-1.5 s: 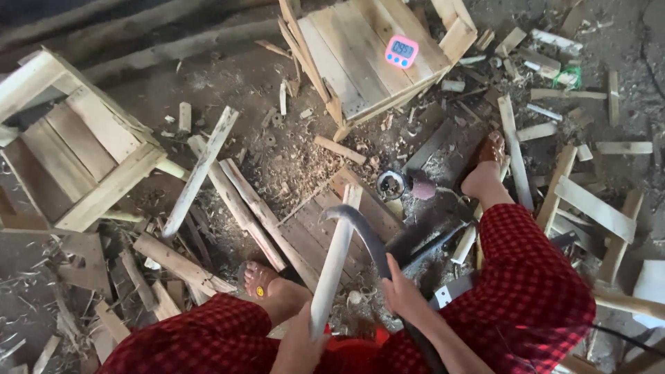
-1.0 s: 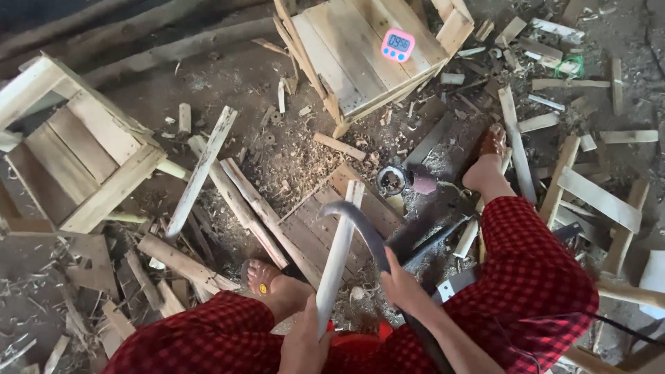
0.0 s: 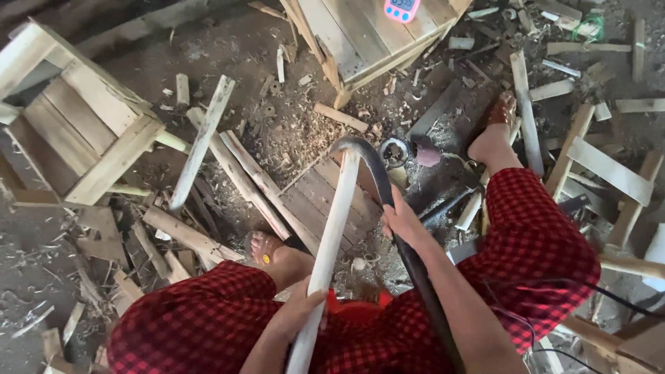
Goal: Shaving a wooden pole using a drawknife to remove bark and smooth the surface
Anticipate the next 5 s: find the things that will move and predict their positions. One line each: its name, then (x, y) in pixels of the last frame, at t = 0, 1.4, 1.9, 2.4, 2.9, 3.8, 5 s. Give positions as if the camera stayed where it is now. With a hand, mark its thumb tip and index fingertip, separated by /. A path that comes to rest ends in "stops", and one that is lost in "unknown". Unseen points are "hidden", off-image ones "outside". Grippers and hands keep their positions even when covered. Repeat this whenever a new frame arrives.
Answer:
pale shaved wooden pole: (325, 262) (331, 264) (340, 270) (344, 276) (330, 270) (323, 272) (328, 278)
dark long-handled hooked knife: (407, 252) (413, 259) (424, 264) (427, 263) (423, 256) (399, 273) (407, 256)
left hand: (324, 293)/(328, 282) (325, 291)/(331, 285) (340, 306)/(332, 284) (345, 313)/(332, 286) (335, 297)/(328, 265) (323, 289)/(321, 257) (333, 294)/(321, 252)
right hand: (386, 209)/(386, 183) (389, 218)/(393, 192) (400, 222)/(402, 197) (405, 221)/(404, 196) (400, 218)/(400, 189) (373, 239)/(374, 213) (380, 220)/(376, 198)

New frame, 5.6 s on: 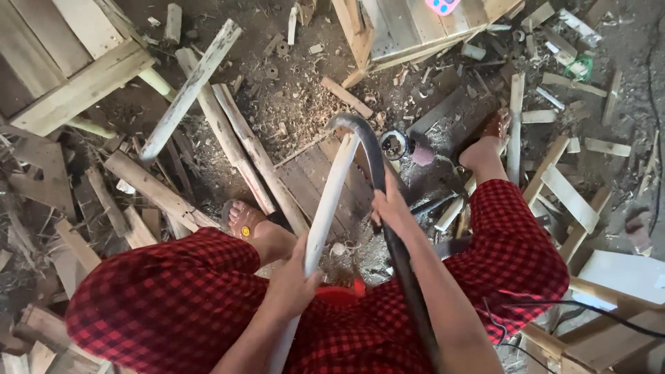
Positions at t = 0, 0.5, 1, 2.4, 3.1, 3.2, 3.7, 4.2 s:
dark long-handled hooked knife: (394, 239) (393, 234) (393, 236) (366, 276) (381, 270) (391, 258) (394, 257) (384, 269)
left hand: (316, 276)/(304, 232) (316, 269)/(304, 235) (314, 276)/(299, 239) (305, 279)/(303, 248) (309, 278)/(300, 241) (307, 281)/(308, 245) (301, 286)/(300, 242) (298, 288)/(294, 241)
right hand: (375, 195)/(379, 166) (374, 188)/(381, 163) (377, 201)/(380, 175) (347, 250)/(352, 219) (360, 244)/(365, 214) (370, 220)/(379, 193) (382, 217)/(392, 195) (367, 244)/(378, 213)

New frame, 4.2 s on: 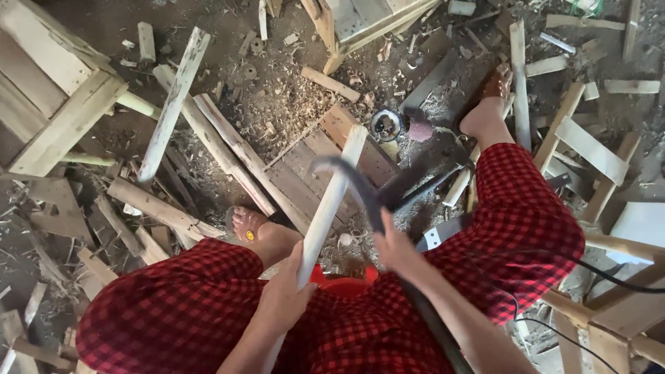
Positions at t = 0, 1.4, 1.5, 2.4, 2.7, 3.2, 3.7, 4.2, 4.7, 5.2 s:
pale shaved wooden pole: (312, 249) (298, 240) (296, 242) (295, 240) (292, 242) (294, 241) (297, 243) (302, 244) (300, 242) (305, 240)
dark long-handled hooked knife: (395, 258) (393, 238) (389, 229) (381, 280) (380, 261) (385, 250) (384, 249) (387, 242) (396, 225) (403, 238)
left hand: (310, 290)/(299, 245) (300, 279)/(282, 240) (300, 280)/(282, 239) (295, 278)/(285, 236) (292, 278)/(290, 235) (293, 275)/(289, 236) (300, 279)/(285, 235) (300, 284)/(301, 265) (291, 293)/(288, 251) (294, 301)/(292, 254)
right hand: (373, 236)/(381, 202) (363, 197)/(367, 172) (365, 186)/(365, 165) (350, 255)/(347, 223) (351, 223)/(356, 193) (356, 217)/(362, 185) (358, 214)/(367, 184) (359, 203)/(368, 173) (369, 182)/(374, 156) (374, 198)/(375, 174)

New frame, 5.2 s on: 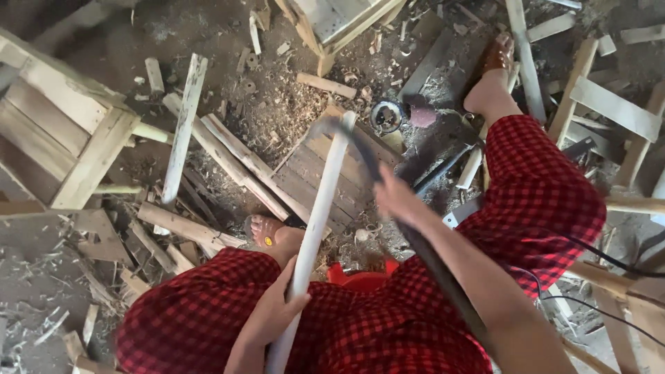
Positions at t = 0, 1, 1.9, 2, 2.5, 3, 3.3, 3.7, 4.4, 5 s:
pale shaved wooden pole: (311, 241) (313, 243) (290, 237) (291, 237) (295, 240) (294, 237) (294, 238) (294, 241) (290, 275) (290, 275)
dark long-handled hooked knife: (408, 229) (400, 272) (392, 207) (388, 204) (389, 227) (386, 238) (382, 221) (385, 241) (379, 260) (362, 247)
left hand: (305, 301)/(300, 256) (307, 311)/(301, 264) (290, 314)/(280, 267) (295, 315)/(283, 268) (297, 312)/(290, 268) (295, 307)/(288, 265) (294, 309)/(285, 265) (299, 304)/(287, 261) (249, 174)/(261, 168) (283, 176)/(290, 180)
right hand: (374, 192)/(373, 168) (358, 244)/(351, 215) (366, 169)/(360, 139) (361, 167)/(353, 143) (353, 189)/(357, 161) (352, 205)/(353, 180) (348, 177)/(357, 149) (354, 216)/(358, 188) (354, 240)/(349, 204) (337, 225)/(338, 192)

